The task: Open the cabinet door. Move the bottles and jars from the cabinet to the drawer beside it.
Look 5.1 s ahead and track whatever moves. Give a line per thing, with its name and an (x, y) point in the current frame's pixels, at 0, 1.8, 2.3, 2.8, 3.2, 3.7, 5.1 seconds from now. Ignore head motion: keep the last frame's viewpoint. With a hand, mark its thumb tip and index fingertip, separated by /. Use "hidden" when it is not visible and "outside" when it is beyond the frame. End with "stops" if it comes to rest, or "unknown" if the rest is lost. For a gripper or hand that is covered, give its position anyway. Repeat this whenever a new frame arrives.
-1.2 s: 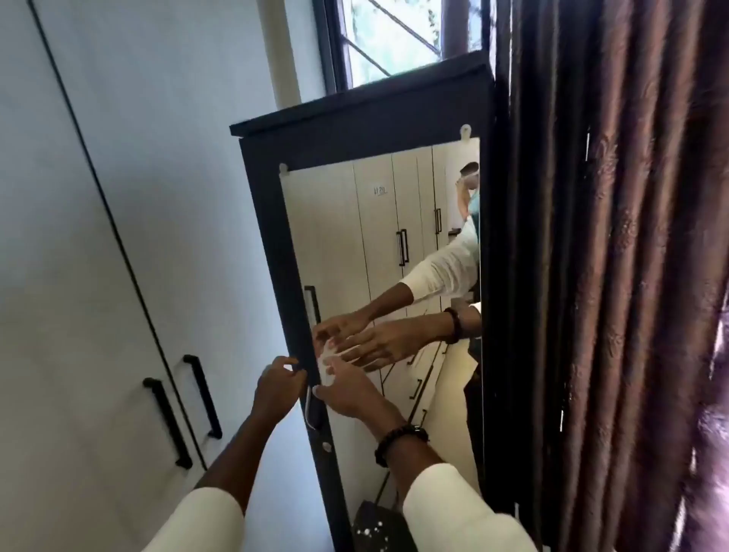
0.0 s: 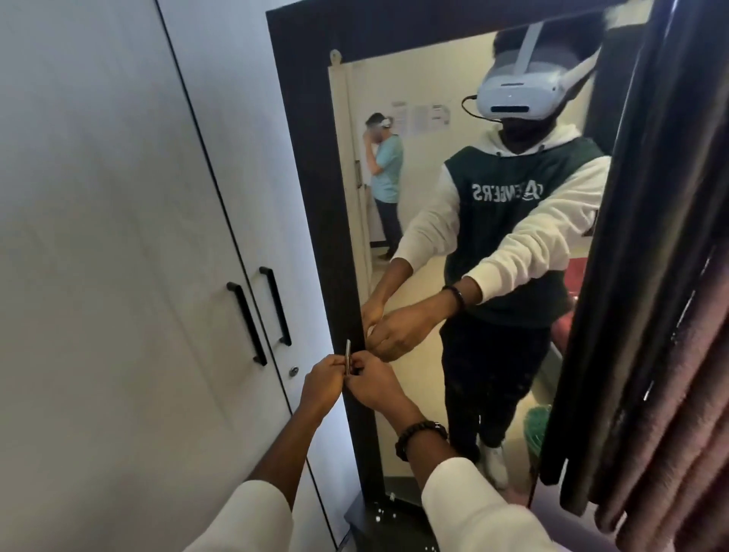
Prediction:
black mirrored cabinet door: (456, 273) (559, 362) (728, 383) outside (438, 535) stops
flat peach lotion bottle with label: hidden (400, 149) (400, 149) (400, 149) (400, 149) (400, 149) (424, 146)
slim rounded peach bottle: hidden (513, 160) (513, 160) (513, 160) (513, 160) (513, 160) (543, 139)
left hand: (340, 360)/(345, 363) outside outside outside outside/(442, 533) (357, 417)/(374, 389) (429, 132)/(416, 128)
right hand: (347, 374)/(345, 367) (322, 506)/(371, 494) outside outside outside (344, 439)/(340, 432) (517, 129)/(552, 120)

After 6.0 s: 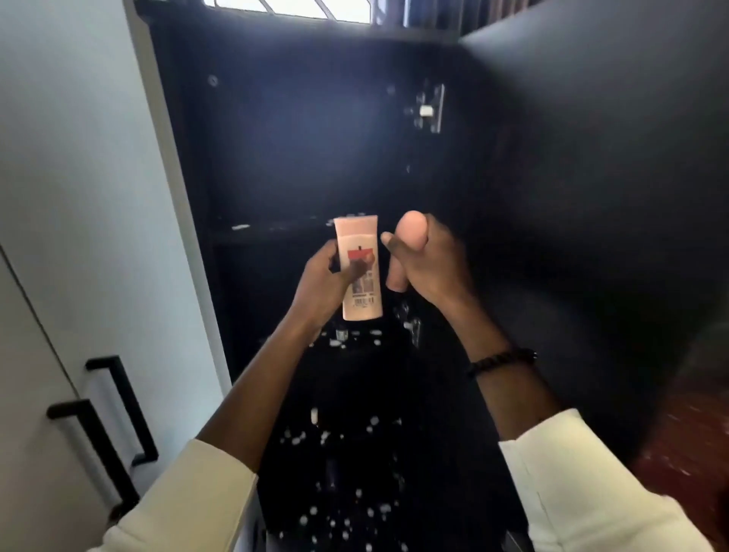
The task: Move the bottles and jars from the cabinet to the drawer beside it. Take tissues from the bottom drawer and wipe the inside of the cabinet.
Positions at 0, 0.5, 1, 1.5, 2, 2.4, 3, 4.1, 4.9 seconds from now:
flat peach lotion bottle with label: (360, 267) (421, 473) outside (638, 534) outside outside outside outside hidden
slim rounded peach bottle: (406, 248) (476, 441) outside (677, 536) outside outside outside hidden hidden
left hand: (368, 260)/(364, 250) (448, 456)/(415, 415) outside (659, 546)/(625, 514) outside/(522, 545) outside outside outside outside
right hand: (385, 233)/(406, 231) (450, 433)/(464, 401) outside (658, 531)/(657, 518) outside/(552, 549) outside outside/(547, 551) outside outside

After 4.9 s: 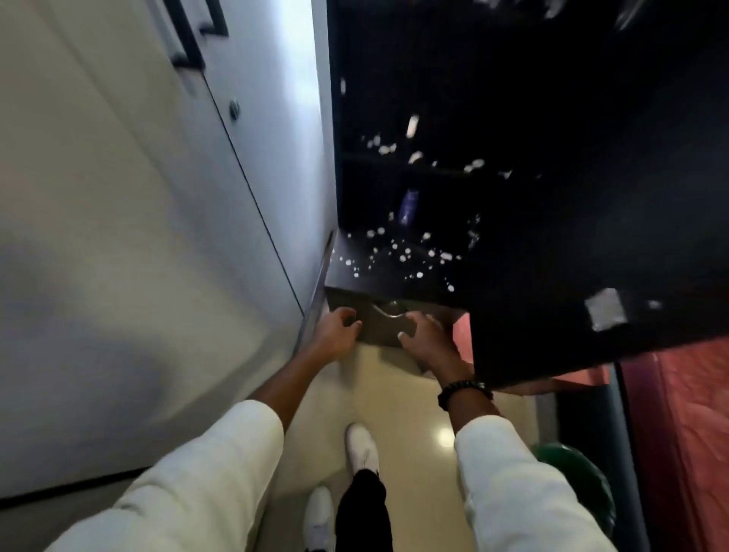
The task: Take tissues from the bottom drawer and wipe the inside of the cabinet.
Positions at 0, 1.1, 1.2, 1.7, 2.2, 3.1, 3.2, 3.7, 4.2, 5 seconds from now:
black drawer with metal handle: (393, 312) (392, 324) (393, 326) (391, 333) (386, 342) stops
white and green tissue pack: hidden (381, 314) (381, 314) (381, 314) (381, 314) (376, 329) stops
left hand: (360, 322)/(352, 312) (362, 326)/(361, 319) (361, 337)/(360, 331) (368, 358)/(365, 351) (361, 376)/(358, 380) (362, 332)/(358, 313) (362, 331)/(358, 313) (375, 324)/(371, 314) (371, 328)/(368, 325) (377, 318)/(375, 309)
right hand: (400, 334)/(409, 316) (372, 366)/(378, 356) (368, 372)/(375, 363) (384, 359)/(385, 355) (381, 379)/(384, 377) (373, 326)/(372, 329) (378, 326)/(373, 327) (384, 326)/(381, 318) (391, 319)/(386, 316) (387, 317)/(388, 320)

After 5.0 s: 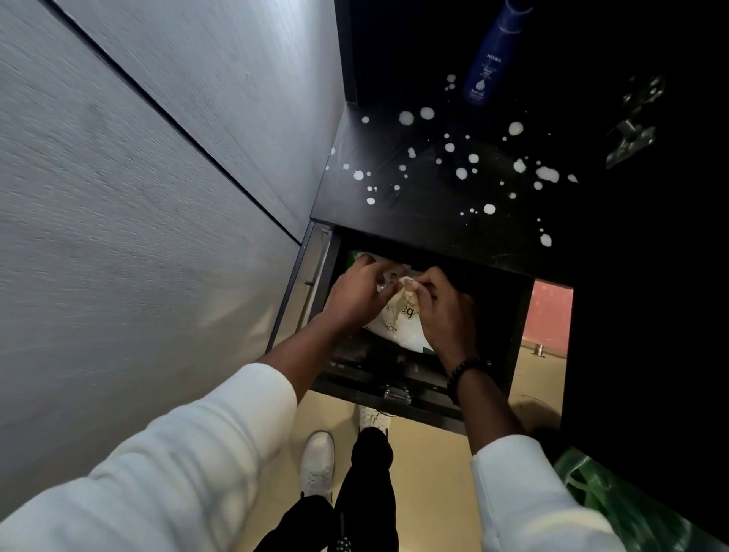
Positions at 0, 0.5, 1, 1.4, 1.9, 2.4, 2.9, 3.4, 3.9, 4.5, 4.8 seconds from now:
white and green tissue pack: (403, 307) (402, 308) (399, 313) (397, 314) (398, 317) (396, 320) (400, 328) (398, 330) (404, 319) (396, 318) (396, 320)
white tissue: hidden hidden hidden hidden hidden hidden hidden (410, 328) (412, 297) (411, 320) (418, 312)
left hand: (401, 281)/(399, 264) (400, 284)/(402, 286) (397, 291)/(391, 271) (397, 290)/(390, 270) (395, 296)/(395, 281) (396, 279)/(396, 285) (383, 284)/(381, 285) (404, 314)/(391, 288) (389, 294)/(394, 277) (387, 323)/(402, 303) (380, 321)/(388, 301)
right hand: (417, 283)/(419, 287) (409, 281)/(420, 277) (404, 292)/(412, 279) (405, 292)/(408, 280) (412, 290)/(409, 277) (405, 291)/(404, 290) (426, 292)/(425, 290) (407, 332)/(403, 321) (434, 288)/(434, 283) (437, 311)/(434, 305) (452, 314)/(447, 305)

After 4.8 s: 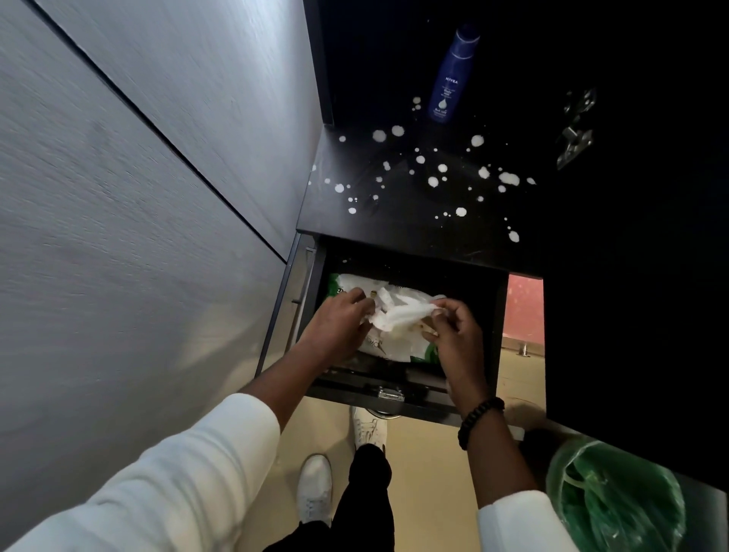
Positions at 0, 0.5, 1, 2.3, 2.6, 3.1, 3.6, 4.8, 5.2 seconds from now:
white tissue: (404, 312) (424, 318) (458, 304) hidden hidden hidden hidden hidden hidden
left hand: (369, 325)/(375, 305) (401, 346)/(407, 312) (373, 343)/(390, 325) unknown
right hand: (436, 311)/(431, 303) (442, 299)/(435, 300) (466, 297)/(476, 277) unknown

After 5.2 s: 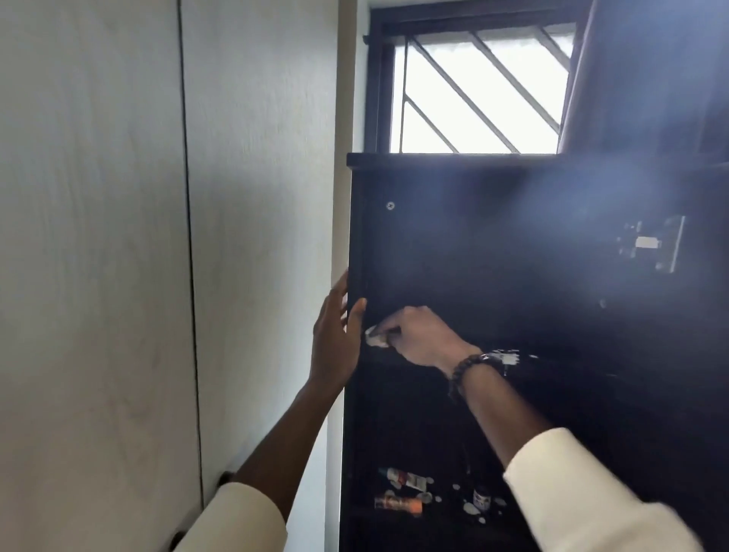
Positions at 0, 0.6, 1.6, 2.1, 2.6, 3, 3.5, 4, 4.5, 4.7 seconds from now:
white tissue: (377, 337) (393, 341) (375, 340) (417, 344) (437, 352) (522, 349) (503, 346) (477, 353) (516, 361) (481, 359)
left hand: (365, 298)/(352, 268) (364, 305)/(357, 276) (361, 306)/(352, 278) (362, 310)/(350, 280) (363, 312)/(348, 283) (424, 339)/(426, 326) (430, 311)/(425, 317) (429, 313)/(420, 321) (431, 317)/(422, 317) (436, 319)/(426, 321)
right hand: (383, 336)/(367, 337) (393, 340)/(387, 338) (376, 335)/(368, 338) (418, 342)/(410, 341) (442, 351)/(434, 344) (522, 343)/(514, 343) (502, 343)/(495, 342) (485, 348)/(473, 345) (519, 357)/(510, 351) (485, 360)/(475, 351)

